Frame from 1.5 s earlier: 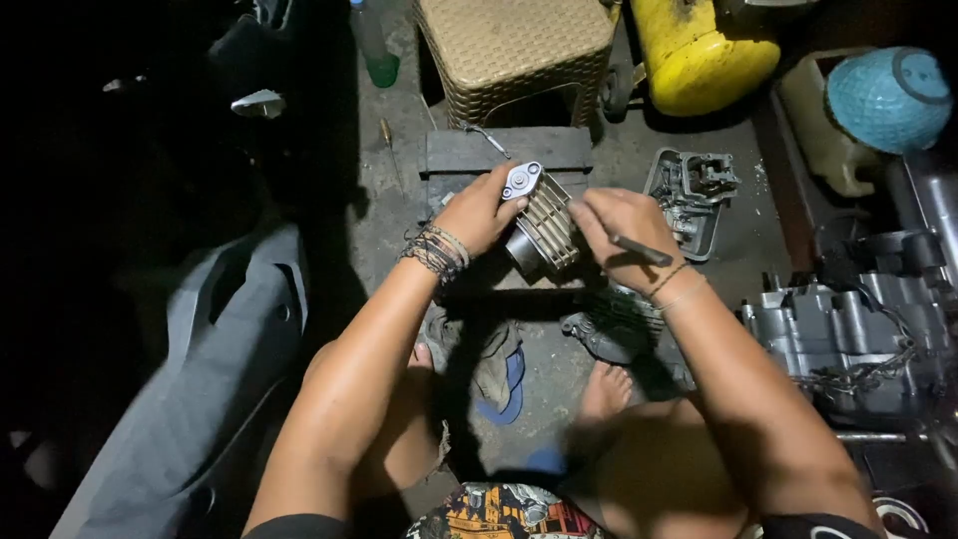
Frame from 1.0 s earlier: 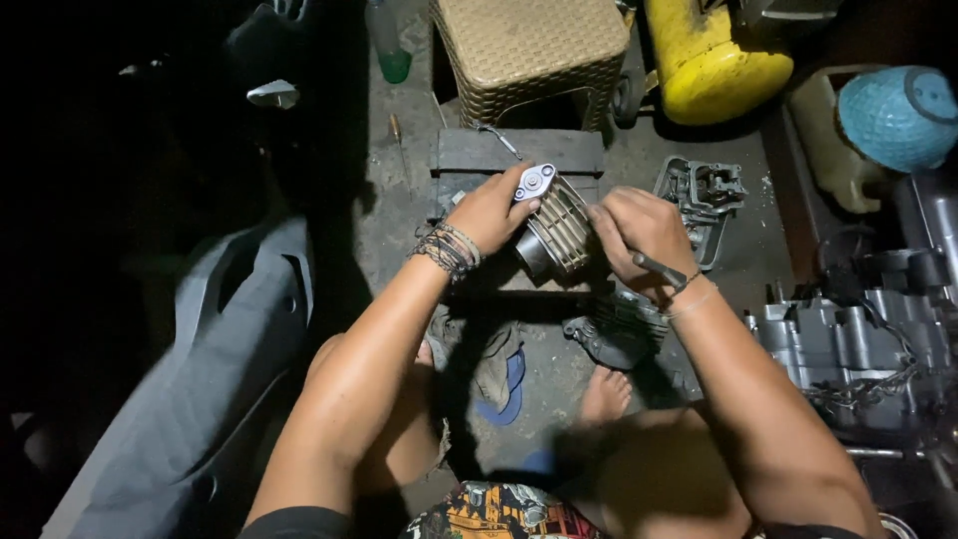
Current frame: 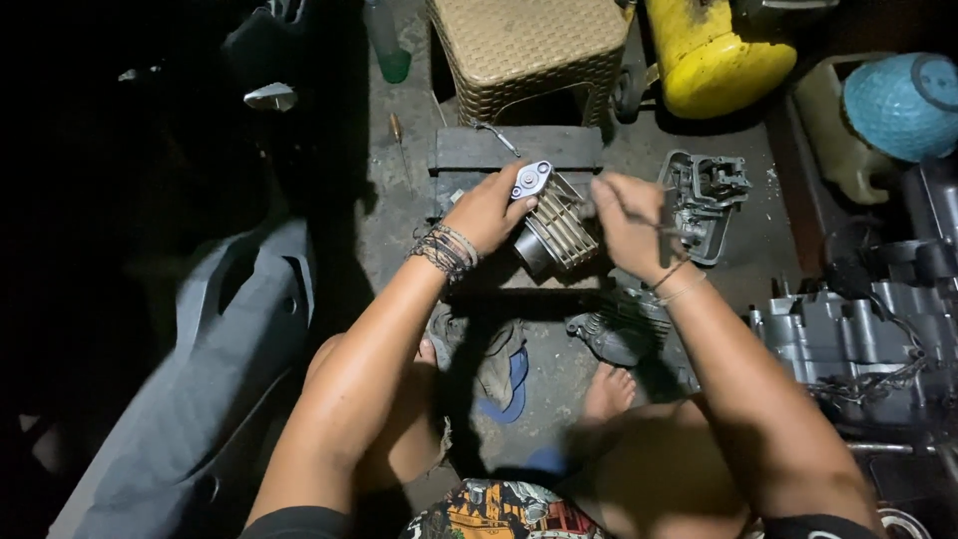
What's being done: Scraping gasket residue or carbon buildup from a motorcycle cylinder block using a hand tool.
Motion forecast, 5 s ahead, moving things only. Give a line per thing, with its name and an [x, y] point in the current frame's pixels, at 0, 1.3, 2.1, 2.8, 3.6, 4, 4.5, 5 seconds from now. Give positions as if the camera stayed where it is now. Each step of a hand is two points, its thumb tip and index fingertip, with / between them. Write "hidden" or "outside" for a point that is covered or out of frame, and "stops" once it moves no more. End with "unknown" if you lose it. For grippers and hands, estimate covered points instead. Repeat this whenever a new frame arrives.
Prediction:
finned metal cylinder block: [552, 225] [557, 223] [557, 223] [562, 221] [545, 220] [544, 226] [547, 213] [534, 207]
T-handle metal scraping tool: [635, 222] [634, 225] [640, 219] [669, 246] [665, 249] [649, 237] [634, 249] [566, 236]
left hand: [533, 200]/[524, 163] [533, 201]/[525, 168] [535, 201]/[525, 166] [536, 200]/[528, 166] [527, 191]/[534, 145] [525, 190]/[527, 145] [538, 245]/[517, 143] [541, 259]/[513, 143]
right hand: [588, 177]/[593, 212] [601, 176]/[618, 208] [603, 172]/[606, 205] [623, 209]/[646, 248] [623, 212]/[628, 231] [619, 223]/[612, 198] [598, 226]/[579, 188] [551, 213]/[542, 184]

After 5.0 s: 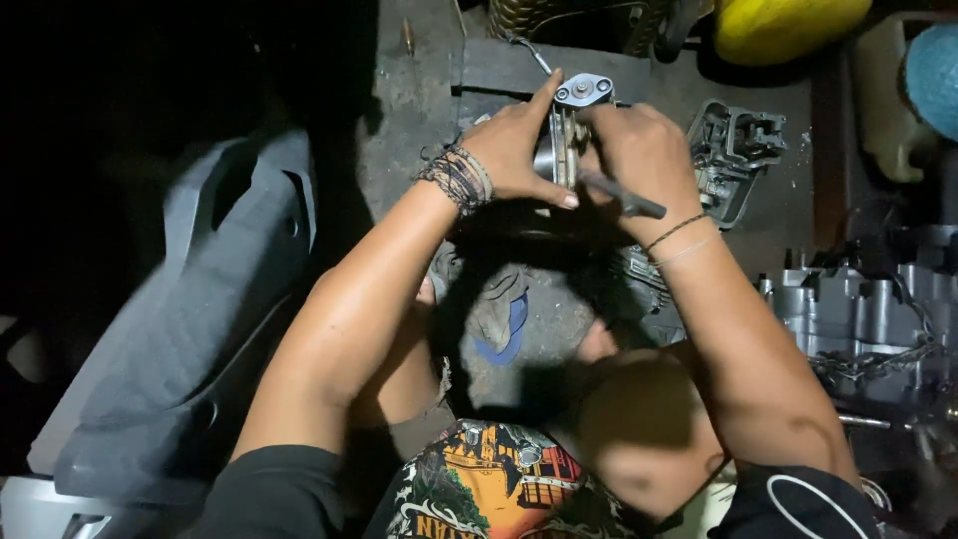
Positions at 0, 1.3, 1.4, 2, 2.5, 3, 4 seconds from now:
T-handle metal scraping tool: [606, 181] [617, 163] [624, 155] [678, 152] [627, 148] [728, 129] [671, 133]
right hand: [594, 153]/[589, 119] [612, 145]/[610, 123] [612, 137]/[609, 131] [660, 114]/[627, 97] [618, 123]/[613, 122] [702, 90]/[671, 69] [648, 96]/[632, 97]

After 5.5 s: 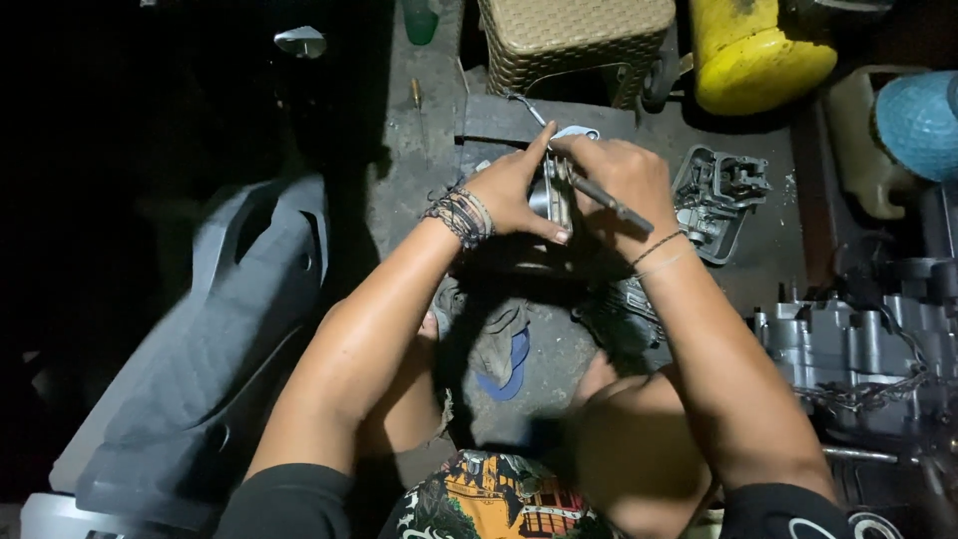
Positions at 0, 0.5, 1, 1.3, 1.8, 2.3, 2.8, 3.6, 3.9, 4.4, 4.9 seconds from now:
T-handle metal scraping tool: [597, 190] [627, 184] [629, 164] [641, 186] [602, 182] [626, 187] [631, 191] [620, 193] [611, 185] [633, 189] [599, 189]
right hand: [581, 160]/[558, 151] [602, 155]/[584, 141] [607, 140]/[600, 147] [614, 146]/[588, 131] [592, 160]/[573, 151] [603, 162]/[583, 147] [600, 167]/[578, 140] [607, 148]/[577, 121] [602, 152]/[568, 137] [601, 138]/[580, 92] [587, 161]/[554, 138]

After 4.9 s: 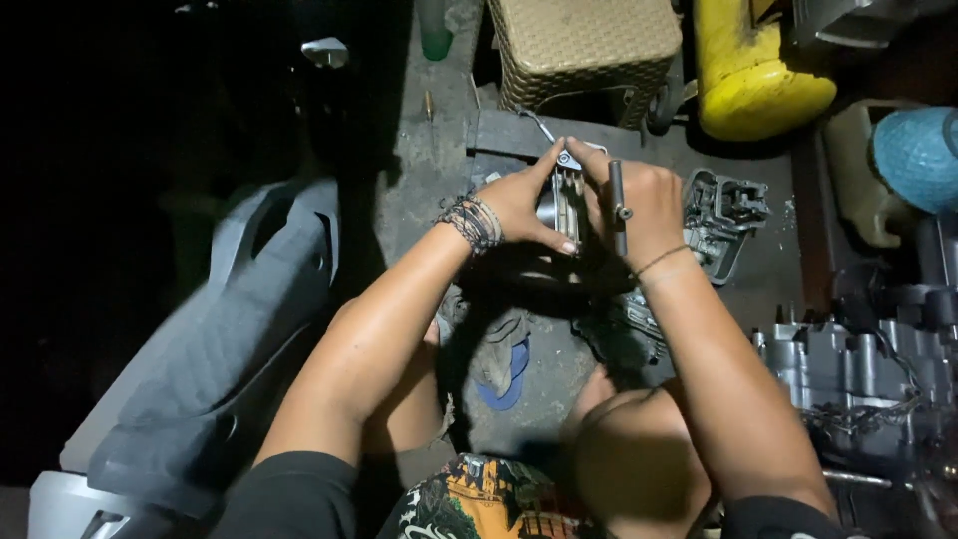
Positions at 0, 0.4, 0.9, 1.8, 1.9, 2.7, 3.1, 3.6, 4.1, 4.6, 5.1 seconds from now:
T-handle metal scraping tool: [611, 202] [697, 201] [610, 201] [692, 212] [664, 212] [659, 211] [621, 201] [610, 199] [631, 202] [611, 203] [615, 197]
right hand: [599, 175]/[569, 152] [665, 156]/[643, 122] [600, 184]/[581, 163] [662, 161]/[635, 140] [648, 174]/[623, 150] [626, 167]/[600, 140] [600, 171]/[579, 148] [585, 179]/[566, 161] [607, 173]/[578, 151] [585, 177]/[558, 160] [593, 173]/[559, 150]

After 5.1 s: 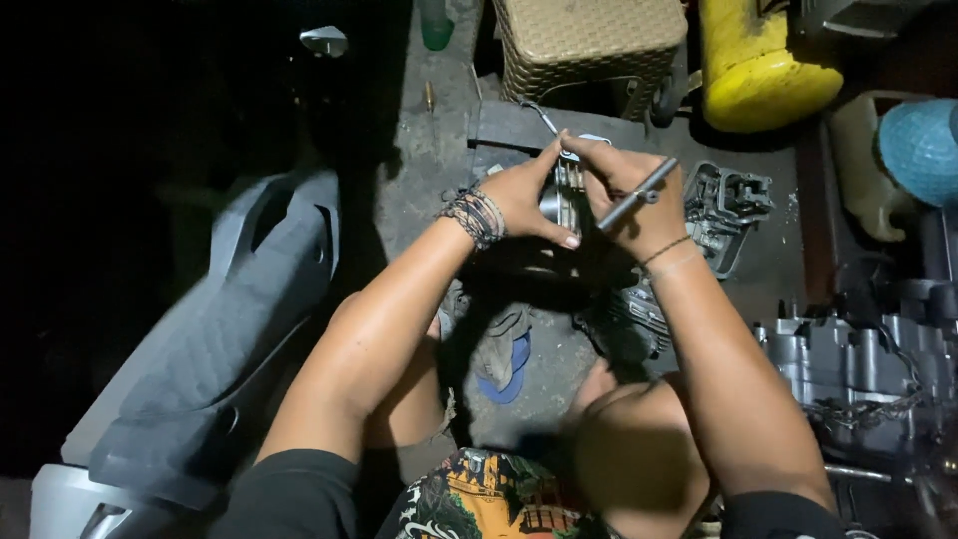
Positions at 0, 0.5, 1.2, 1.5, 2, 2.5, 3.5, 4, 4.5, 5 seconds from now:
T-handle metal scraping tool: [623, 190] [620, 197] [605, 207] [607, 210] [610, 208] [665, 207] [632, 203] [609, 211] [645, 197] [626, 205]
right hand: [600, 166]/[566, 142] [595, 169]/[566, 143] [584, 174]/[557, 152] [585, 172]/[556, 150] [588, 178]/[562, 153] [623, 162]/[605, 138] [605, 161]/[588, 148] [592, 178]/[575, 163] [617, 156]/[601, 147] [600, 162]/[593, 151]

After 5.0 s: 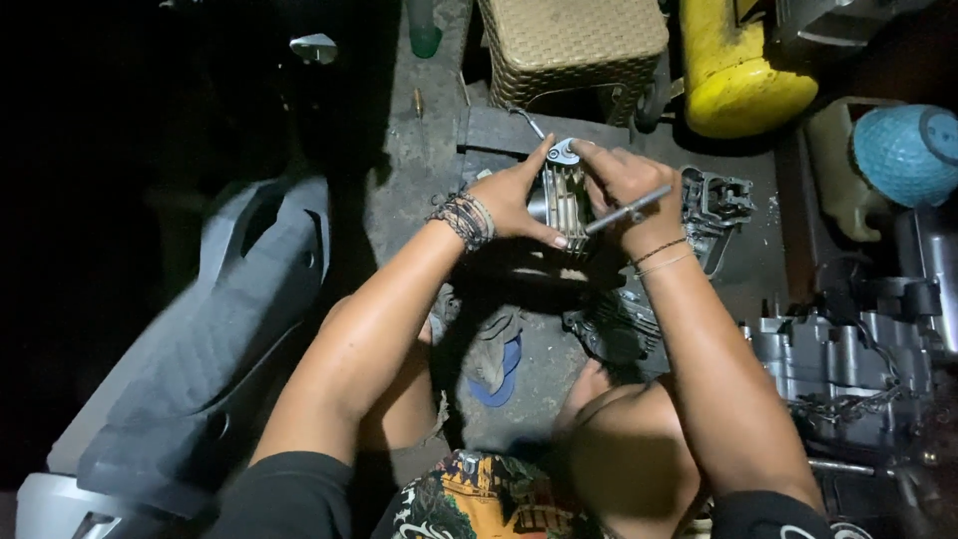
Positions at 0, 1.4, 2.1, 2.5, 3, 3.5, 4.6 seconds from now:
T-handle metal scraping tool: [615, 205] [628, 231] [611, 237] [628, 237] [673, 238] [703, 219] [649, 224]
right hand: [590, 164]/[582, 153] [587, 177]/[569, 165] [574, 195]/[566, 189] [597, 189]/[583, 178] [652, 177]/[627, 161] [696, 174]/[677, 150] [621, 176]/[613, 158]

